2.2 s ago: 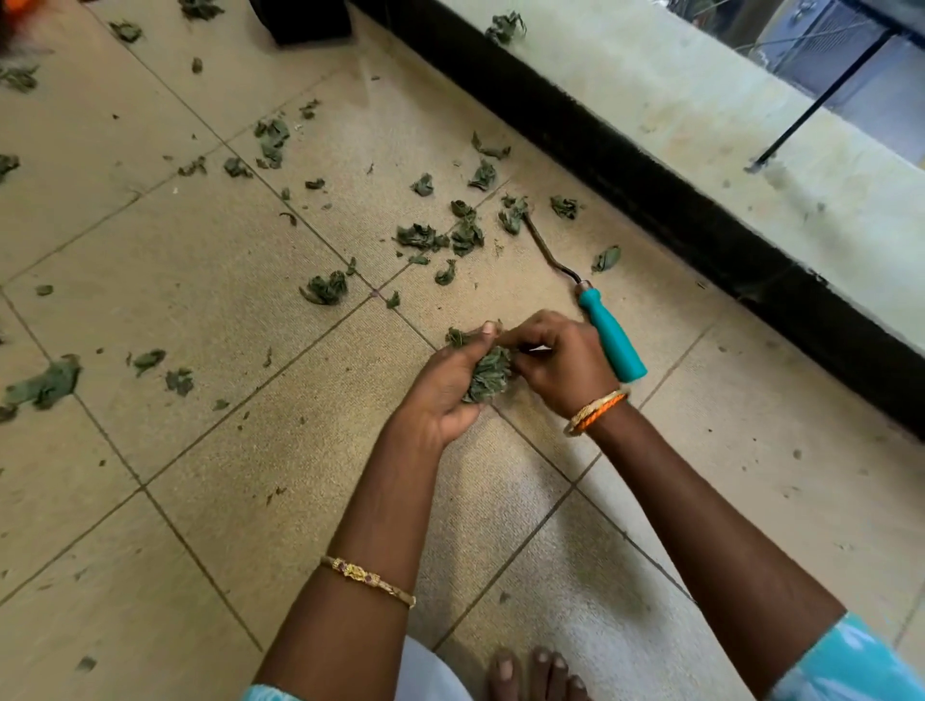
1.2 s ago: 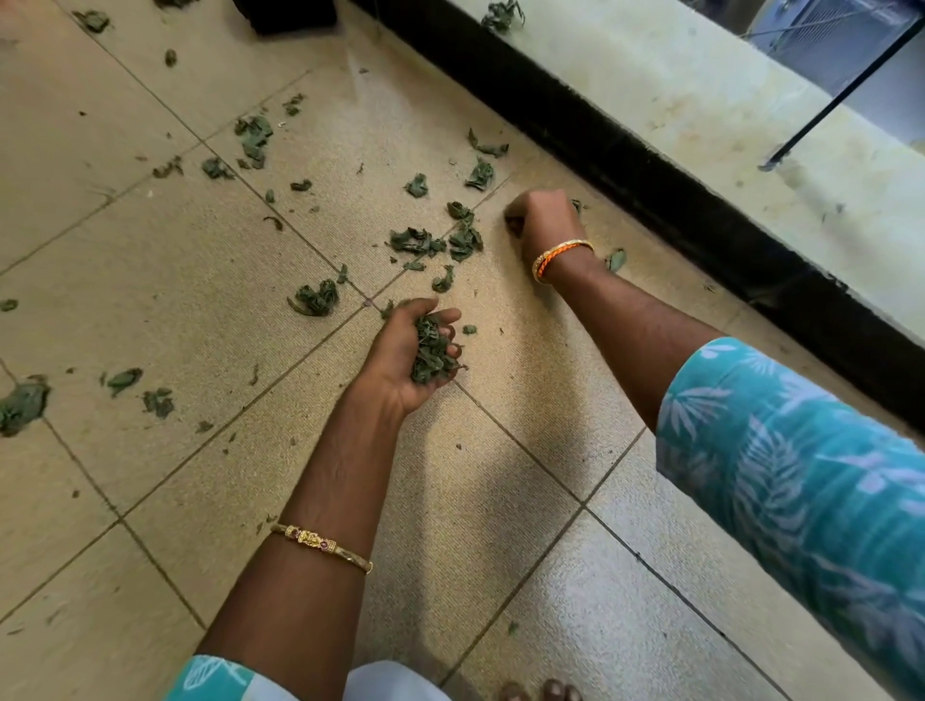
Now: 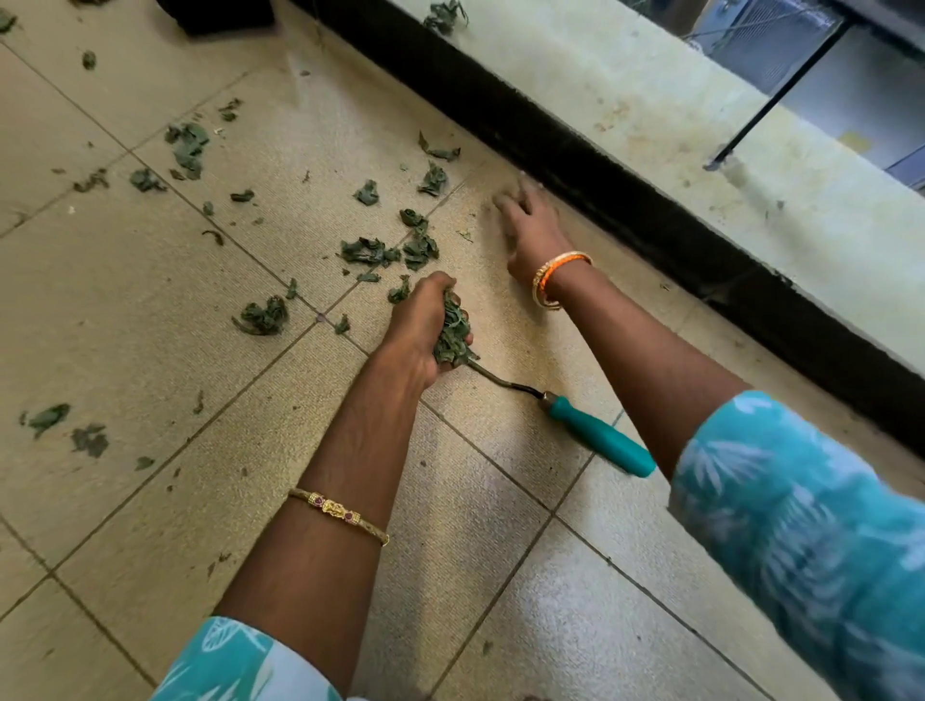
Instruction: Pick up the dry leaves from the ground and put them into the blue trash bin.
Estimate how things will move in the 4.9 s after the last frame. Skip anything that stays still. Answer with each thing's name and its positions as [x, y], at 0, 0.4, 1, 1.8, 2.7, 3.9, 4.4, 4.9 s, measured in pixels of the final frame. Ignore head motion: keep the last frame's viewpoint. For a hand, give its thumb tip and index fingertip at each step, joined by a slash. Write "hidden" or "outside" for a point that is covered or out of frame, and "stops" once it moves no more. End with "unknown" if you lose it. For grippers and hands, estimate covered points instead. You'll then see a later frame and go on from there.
bunch of dry green leaves: [452, 332] [449, 338] [460, 367] [393, 429] [330, 437] [210, 445] [262, 418] [301, 404]
left hand: [447, 276]/[458, 302] [437, 301]/[457, 313] [465, 340]/[485, 336] [365, 373]/[400, 386] [321, 396]/[338, 387] [180, 398]/[193, 410] [240, 361]/[265, 370] [288, 355]/[301, 363]
right hand: [525, 250]/[500, 200] [561, 234]/[547, 234] [558, 272]/[549, 263] [423, 406]/[377, 353] [434, 397]/[422, 395] [266, 353]/[247, 342] [273, 368]/[249, 365] [339, 295]/[348, 280]

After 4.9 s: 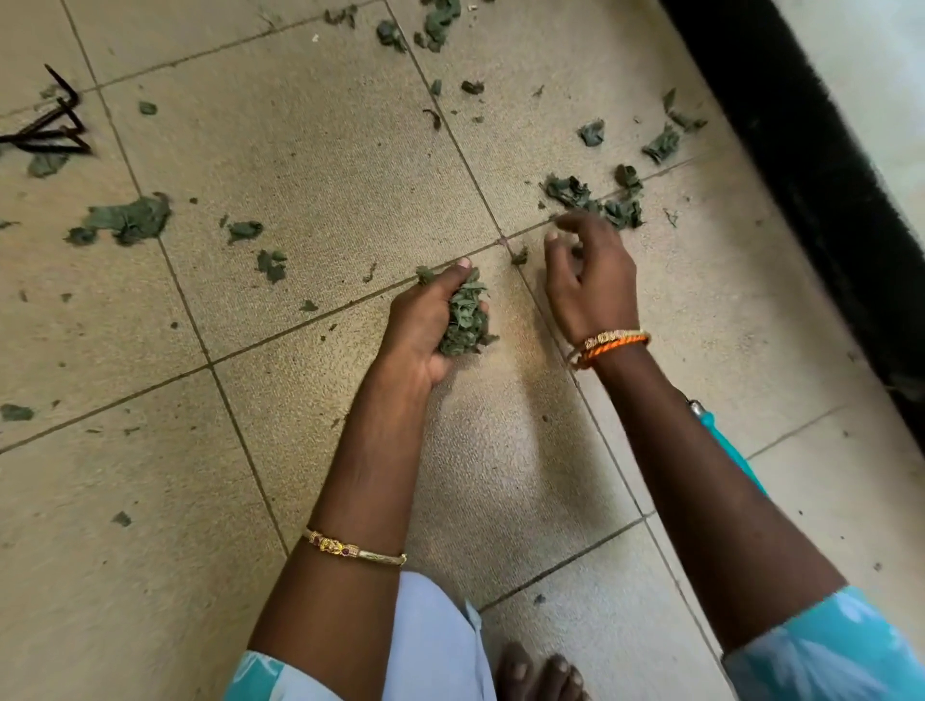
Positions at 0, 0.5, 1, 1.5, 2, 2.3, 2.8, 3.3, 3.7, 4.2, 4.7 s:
bunch of dry green leaves: [464, 318] [452, 315] [490, 327] [528, 308] [541, 248] [572, 236] [637, 211] [625, 168] [567, 152] [564, 231] [504, 265]
left hand: [474, 267]/[479, 280] [464, 266]/[466, 278] [505, 271]/[517, 286] [541, 257]/[549, 268] [561, 198]/[556, 209] [605, 190]/[595, 201] [666, 162]/[696, 181] [650, 118]/[670, 126] [596, 103]/[599, 116] [606, 171]/[602, 208] [524, 221]/[537, 225]
right hand: [554, 231]/[558, 219] [515, 273]/[512, 249] [547, 282]/[547, 264] [636, 184]/[638, 163] [677, 152]/[660, 126] [683, 144]/[687, 127] [678, 172]/[704, 135] [767, 58]/outside [780, 19]/outside [617, 185]/[622, 174] [569, 179]/[579, 114]

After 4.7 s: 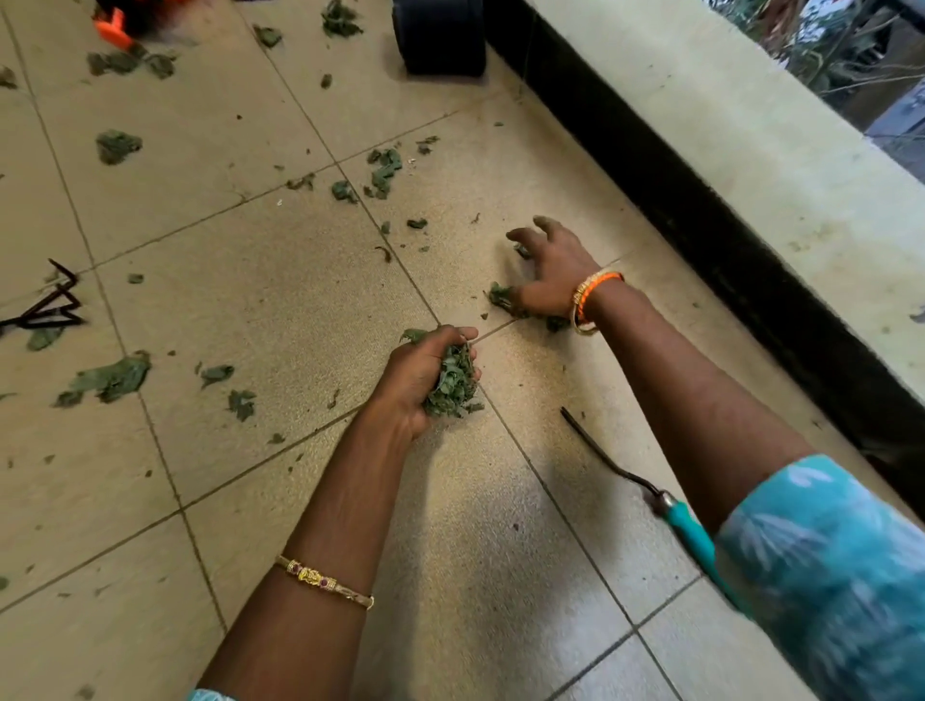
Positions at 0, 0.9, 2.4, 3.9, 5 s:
bunch of dry green leaves: [452, 380] [457, 406] outside hidden hidden
left hand: [466, 339]/[478, 340] [475, 359]/[474, 372] [485, 572]/[485, 638] unknown
right hand: [507, 292]/[509, 235] [593, 266]/[579, 253] [677, 488]/[674, 504] unknown

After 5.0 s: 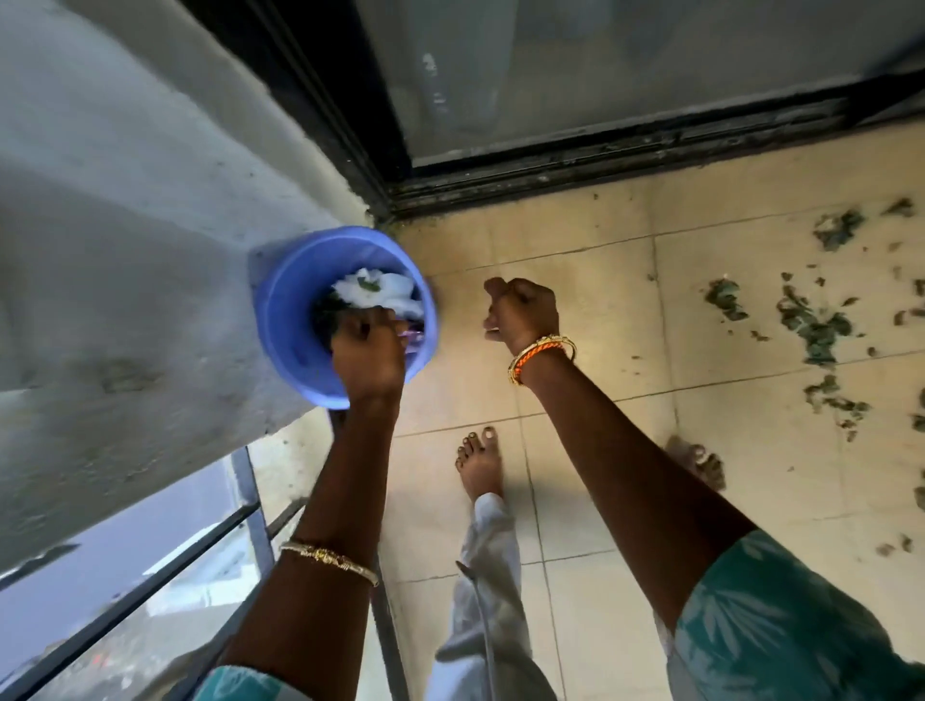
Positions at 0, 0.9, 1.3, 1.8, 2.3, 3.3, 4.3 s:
small bunch of dry green leaves: [724, 298] [724, 298] [724, 303] [741, 311] [733, 331] [744, 326] [760, 331]
left hand: [394, 314]/[404, 323] [721, 289]/[721, 292] [719, 260]/[718, 269] [717, 265]/[722, 272] [749, 309]/[766, 331] [762, 311]/[769, 331] [795, 316]/[786, 323]
right hand: [493, 287]/[499, 307] [747, 336]/[746, 296] [723, 330]/[714, 297] [752, 316]/[737, 307] [742, 338]/[734, 320] [828, 326]/[827, 313] [820, 337]/[823, 324]

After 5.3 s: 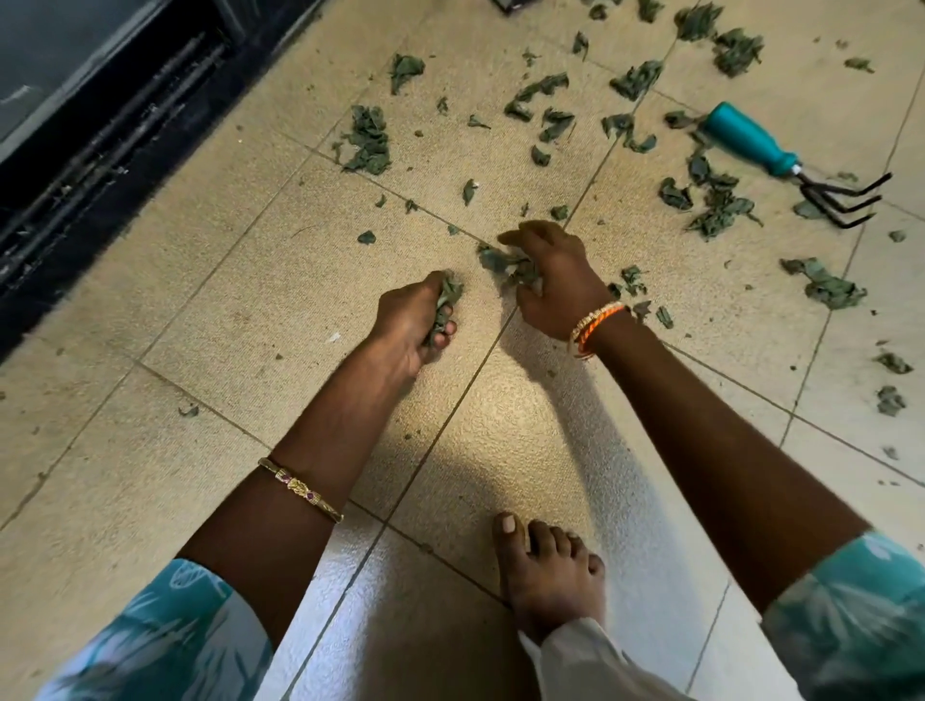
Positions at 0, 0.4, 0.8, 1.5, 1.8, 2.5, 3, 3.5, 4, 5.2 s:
small bunch of dry green leaves: [444, 306] [435, 312] [476, 340] [501, 336] [498, 339] [560, 360] [530, 335] [526, 368] [539, 379] [739, 295]
left hand: [451, 278]/[454, 299] [462, 276]/[462, 289] [487, 281]/[496, 322] [503, 298]/[526, 314] [507, 286]/[526, 318] [580, 284]/[597, 336] [557, 286]/[559, 315] [553, 322]/[543, 340] [565, 333]/[564, 353] [771, 256]/[786, 275]
right hand: [523, 282]/[504, 238] [529, 277]/[509, 270] [500, 330]/[488, 313] [548, 336]/[570, 277] [548, 347]/[542, 330] [597, 351]/[584, 304] [609, 311]/[622, 272] [623, 342]/[622, 337] [634, 412]/[633, 390] [822, 262]/[822, 228]

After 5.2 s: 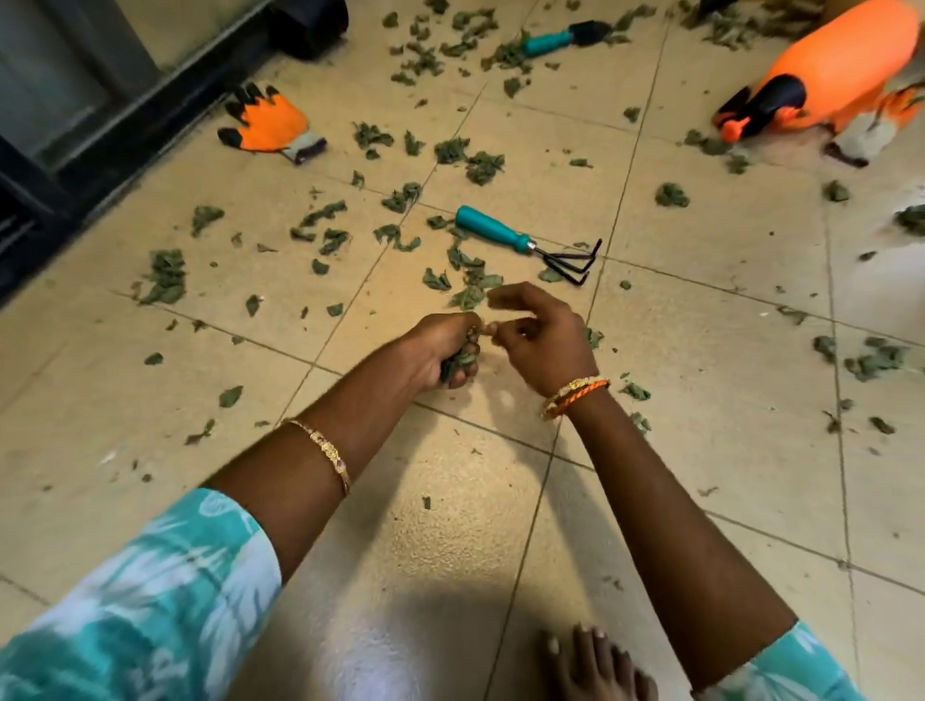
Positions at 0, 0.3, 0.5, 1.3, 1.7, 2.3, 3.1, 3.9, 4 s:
small bunch of dry green leaves: [460, 360] [452, 381] [465, 397] [484, 415] [478, 403] [527, 395] [549, 416] [464, 402] [457, 402]
left hand: [482, 323]/[484, 338] [469, 328]/[467, 359] [474, 347]/[475, 365] [478, 367]/[509, 393] [476, 358]/[501, 381] [535, 360]/[543, 378] [576, 381]/[577, 398] [472, 366]/[468, 376] [464, 366]/[459, 377]
right hand: [503, 324]/[491, 297] [549, 353]/[547, 314] [549, 374]/[527, 336] [544, 377]/[533, 369] [532, 373]/[529, 367] [599, 391]/[592, 361] [673, 422]/[688, 390] [560, 387]/[558, 377] [547, 409]/[538, 404]

